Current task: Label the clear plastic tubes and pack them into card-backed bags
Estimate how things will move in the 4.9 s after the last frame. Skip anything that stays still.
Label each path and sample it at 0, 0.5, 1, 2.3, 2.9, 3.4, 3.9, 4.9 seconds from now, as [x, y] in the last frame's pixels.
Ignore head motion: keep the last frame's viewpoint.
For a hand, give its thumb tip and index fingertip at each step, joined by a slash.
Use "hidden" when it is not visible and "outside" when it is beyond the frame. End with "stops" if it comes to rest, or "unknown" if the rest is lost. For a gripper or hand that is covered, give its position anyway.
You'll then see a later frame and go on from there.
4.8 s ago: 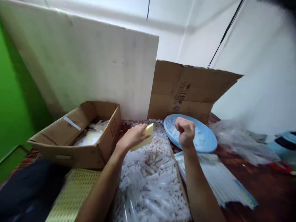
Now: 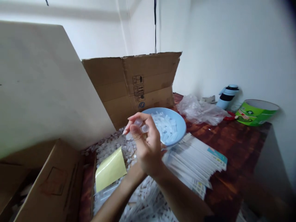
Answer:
card-backed clear bag: hidden hidden [159, 162] [101, 174] [96, 183] [101, 172] [99, 176] [96, 164]
pair of clear plastic tubes: [138, 127] [155, 146] [154, 137] [126, 134] [114, 146] [125, 132] [114, 142] [96, 161]
right hand: [132, 128]/[131, 122] [143, 144]/[140, 138] [154, 128]/[154, 119] [125, 129]/[130, 123] [110, 152]/[106, 151] [124, 131]/[125, 124] [114, 142]/[117, 137] [115, 145]/[110, 142]

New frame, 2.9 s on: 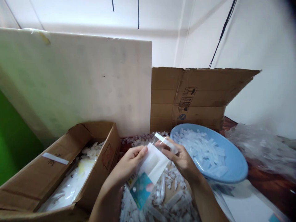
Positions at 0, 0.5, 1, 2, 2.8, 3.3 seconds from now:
card-backed clear bag: [148, 173] [148, 165] [149, 168] [145, 155] [163, 191] [159, 183]
pair of clear plastic tubes: [169, 147] [181, 138] [168, 142] [146, 152] hidden hidden
left hand: [151, 148]/[148, 160] [147, 144]/[147, 155] [156, 158]/[153, 153] [151, 154]/[146, 147] [153, 151]/[157, 146] [148, 152]/[151, 152]
right hand: [165, 150]/[159, 147] [183, 136]/[181, 129] [169, 142]/[172, 139] [166, 145]/[161, 140] [155, 150]/[151, 156] [151, 153]/[144, 157]

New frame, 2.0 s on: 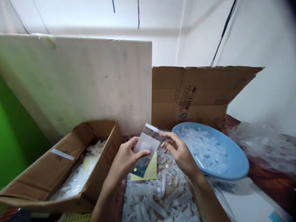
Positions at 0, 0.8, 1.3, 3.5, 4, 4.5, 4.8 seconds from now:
card-backed clear bag: [146, 152] [162, 185] [159, 178] hidden hidden outside outside
left hand: [151, 151]/[146, 144] [153, 148]/[157, 144] [149, 149]/[151, 150] unknown
right hand: [165, 142]/[160, 137] [155, 147]/[151, 153] [151, 150]/[145, 154] unknown

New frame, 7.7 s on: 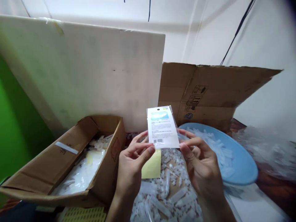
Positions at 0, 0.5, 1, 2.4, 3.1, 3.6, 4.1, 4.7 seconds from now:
card-backed clear bag: [163, 128] [161, 127] [166, 126] [164, 139] hidden hidden hidden hidden
left hand: [154, 147]/[153, 146] [150, 144]/[148, 144] [153, 146]/[150, 150] [160, 155]/[155, 162] [145, 138]/[154, 145] [167, 157]/[166, 169] [182, 207]/[181, 192] [176, 184]/[175, 186]
right hand: [182, 146]/[183, 147] [179, 144]/[182, 153] [180, 143]/[186, 156] [181, 145]/[183, 154] [280, 148]/[253, 133] [216, 145]/[214, 151] unknown

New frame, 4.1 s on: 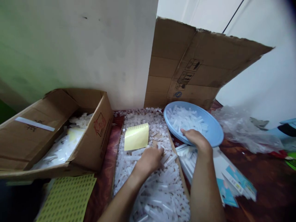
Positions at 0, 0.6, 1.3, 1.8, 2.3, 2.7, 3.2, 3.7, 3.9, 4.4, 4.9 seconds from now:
yellow sticker sheet, partly used: [136, 137] [136, 137] [136, 137] [136, 137] [136, 137] [132, 148] [134, 147] hidden hidden hidden hidden
clear plastic tubes: hidden [182, 120] [171, 122] [168, 123] hidden hidden hidden [188, 132] [202, 131] outside hidden
left hand: [162, 166]/[162, 156] [158, 151]/[158, 153] [163, 161]/[162, 159] [149, 147]/[149, 149] [148, 144]/[149, 141] [133, 139]/[127, 136] [133, 133]/[132, 126] [130, 108]/[126, 89] [119, 111]/[112, 84] [150, 133]/[141, 102] unknown

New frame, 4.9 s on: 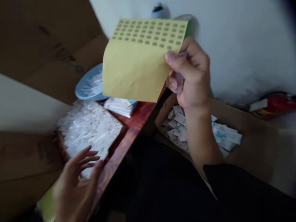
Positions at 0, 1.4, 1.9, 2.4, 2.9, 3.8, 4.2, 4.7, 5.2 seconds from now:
yellow sticker sheet, partly used: [141, 60] [217, 75] [233, 105] [72, 126] outside outside [46, 129] [35, 139] [35, 139]
clear plastic tubes: [179, 80] [237, 88] [264, 122] [89, 108] hidden hidden hidden [21, 115] [26, 117]
right hand: [167, 53]/[179, 67] [245, 67]/[236, 81] [265, 99]/[258, 106] [71, 113]/[86, 116] outside outside/[5, 117] [36, 115]/[45, 116] [19, 123]/[18, 122] [26, 121]/[24, 124]

